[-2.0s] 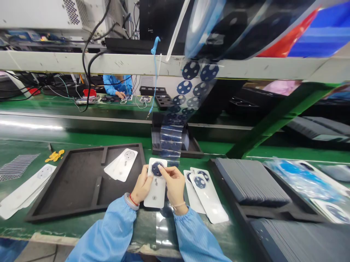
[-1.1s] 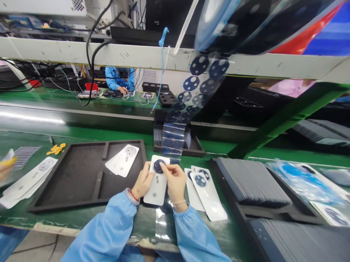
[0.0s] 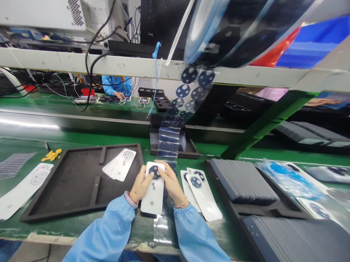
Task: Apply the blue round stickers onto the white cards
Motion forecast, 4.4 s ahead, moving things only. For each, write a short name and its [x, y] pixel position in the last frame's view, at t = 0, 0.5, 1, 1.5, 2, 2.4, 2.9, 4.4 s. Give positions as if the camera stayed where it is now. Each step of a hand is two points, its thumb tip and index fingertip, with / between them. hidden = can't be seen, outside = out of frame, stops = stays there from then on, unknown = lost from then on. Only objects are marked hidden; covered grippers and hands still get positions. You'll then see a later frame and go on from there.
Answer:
white card: [153, 188] [171, 184] [206, 191] stops
white card: [123, 164] [123, 164] [122, 162] [127, 157] [131, 165] [144, 178] [154, 186] [153, 190]
blue round sticker: [155, 172] [167, 168] [199, 177] stops
blue round sticker: hidden hidden hidden [162, 207] [164, 208] [164, 180] [156, 171] [157, 176]
left hand: [154, 172]/[151, 173] [142, 165]/[144, 168] [130, 165]/[120, 155] [135, 160]/[120, 149] [137, 160]/[127, 156] [148, 167]/[143, 161] [158, 177]/[152, 167] [159, 183]/[156, 169]
right hand: [158, 168]/[156, 162] [170, 169]/[172, 165] [163, 210]/[163, 186] [163, 205]/[159, 204] [168, 229]/[174, 219] [165, 176]/[170, 177] [159, 170]/[161, 170] [158, 173]/[161, 174]

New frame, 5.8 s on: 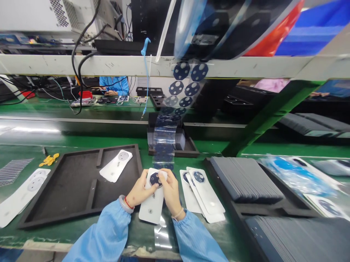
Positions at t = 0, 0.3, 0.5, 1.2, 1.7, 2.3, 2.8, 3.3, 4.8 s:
white card: [153, 196] [150, 192] [149, 191] [149, 193] [149, 182] [203, 190] stops
white card: [117, 166] [117, 166] [117, 166] [117, 166] [117, 166] [118, 163] [122, 159] [132, 166] [153, 190]
blue round sticker: [156, 180] [152, 175] [150, 175] [150, 177] [148, 171] [196, 175] stops
blue round sticker: hidden hidden hidden hidden hidden [178, 218] [177, 218] [177, 217] [154, 175]
left hand: [158, 184]/[154, 175] [148, 172]/[149, 171] [146, 170]/[144, 175] [147, 172]/[145, 175] [143, 173]/[143, 173] [127, 167]/[114, 156] [130, 164]/[115, 152] [139, 168]/[129, 160] [153, 182]/[153, 172]
right hand: [159, 171]/[159, 172] [154, 176]/[156, 163] [149, 179]/[154, 164] [152, 171]/[154, 168] [141, 199]/[153, 171] [185, 214]/[187, 190] [178, 218]/[172, 206] [182, 219]/[177, 221] [155, 171]/[158, 173]

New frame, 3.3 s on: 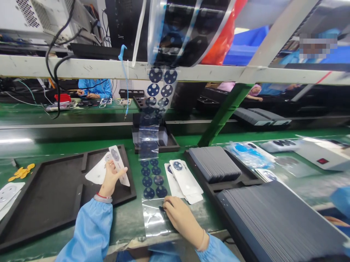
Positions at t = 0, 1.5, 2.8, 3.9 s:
white card: [119, 166] [141, 185] stops
blue round sticker: [164, 206] [140, 171] stops
left hand: [126, 167]/[116, 161] [141, 178]/[140, 169] [141, 180]/[140, 170] [137, 173]/[139, 170]
right hand: [168, 207]/[164, 210] [141, 167]/[144, 169] [142, 167]/[145, 170] [142, 170]/[144, 171]

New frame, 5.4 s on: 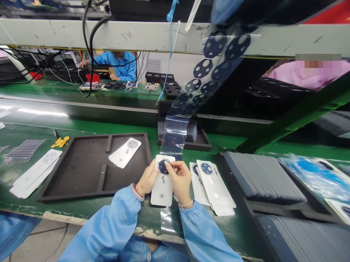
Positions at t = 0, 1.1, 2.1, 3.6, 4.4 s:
blue round sticker: [165, 167] [164, 166] [164, 166] [163, 166] [158, 164]
left hand: [161, 166]/[166, 160] [161, 166]/[166, 160] [160, 167]/[166, 162] [166, 169]/[162, 166] [157, 161]/[157, 162]
right hand: [167, 163]/[170, 165] [167, 162]/[169, 165] [167, 162]/[169, 165] [168, 160]/[167, 162] [161, 165]/[158, 159]

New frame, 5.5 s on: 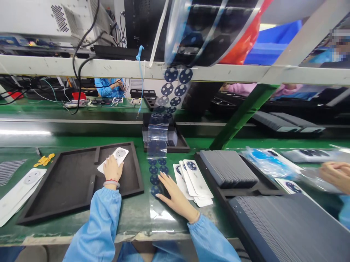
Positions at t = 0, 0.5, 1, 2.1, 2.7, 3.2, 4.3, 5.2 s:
white card: [114, 160] [120, 157] [124, 163] [129, 171] [130, 171] [136, 175] [152, 184] [151, 185]
blue round sticker: hidden hidden [155, 191] [155, 191] [155, 195] [158, 202] [152, 170] [152, 171]
clear strip of blue stickers: [157, 133] [157, 133] [160, 133] [156, 138] [157, 140] [156, 146] [158, 150] [158, 150]
left hand: [122, 162]/[115, 156] [128, 159]/[113, 150] [128, 159]/[120, 156] [132, 161]/[126, 161] [133, 162]/[127, 161] [138, 165]/[133, 165] [151, 176]/[150, 168] [149, 175]/[150, 168]
right hand: [158, 195]/[157, 176] [156, 192]/[153, 184] [160, 192]/[157, 191] [158, 194]/[155, 182] [163, 195]/[155, 193] [159, 209]/[161, 201] [151, 167]/[156, 172] [152, 167]/[155, 172]

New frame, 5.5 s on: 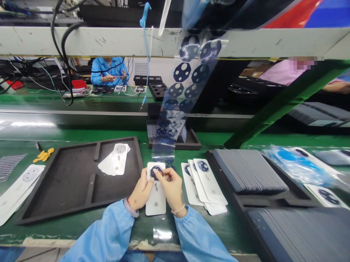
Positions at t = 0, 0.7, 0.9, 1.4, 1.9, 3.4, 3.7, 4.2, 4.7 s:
white card: [156, 188] [157, 192] [157, 192] [152, 193] [160, 192] [209, 189] stops
white card: [118, 159] [118, 159] [118, 159] [118, 159] [118, 159] [117, 154] [121, 153] [140, 170] [152, 186]
blue round sticker: [156, 172] [157, 177] [158, 177] [152, 175] [158, 176] [198, 171] stops
blue round sticker: hidden hidden hidden hidden hidden [175, 209] [175, 212] [174, 192] [156, 173]
left hand: [153, 176]/[154, 170] [156, 177]/[152, 179] [156, 177]/[152, 179] [147, 171]/[146, 175] [155, 178]/[153, 177] [124, 158]/[110, 150] [129, 158]/[122, 153] [142, 169]/[134, 157] [153, 174]/[150, 167]
right hand: [156, 170]/[159, 175] [153, 175]/[157, 168] [154, 174]/[157, 171] [156, 172]/[152, 163] [156, 170]/[159, 169] [178, 209]/[172, 201] [185, 215]/[177, 214] [171, 195]/[173, 175] [154, 168]/[157, 170]

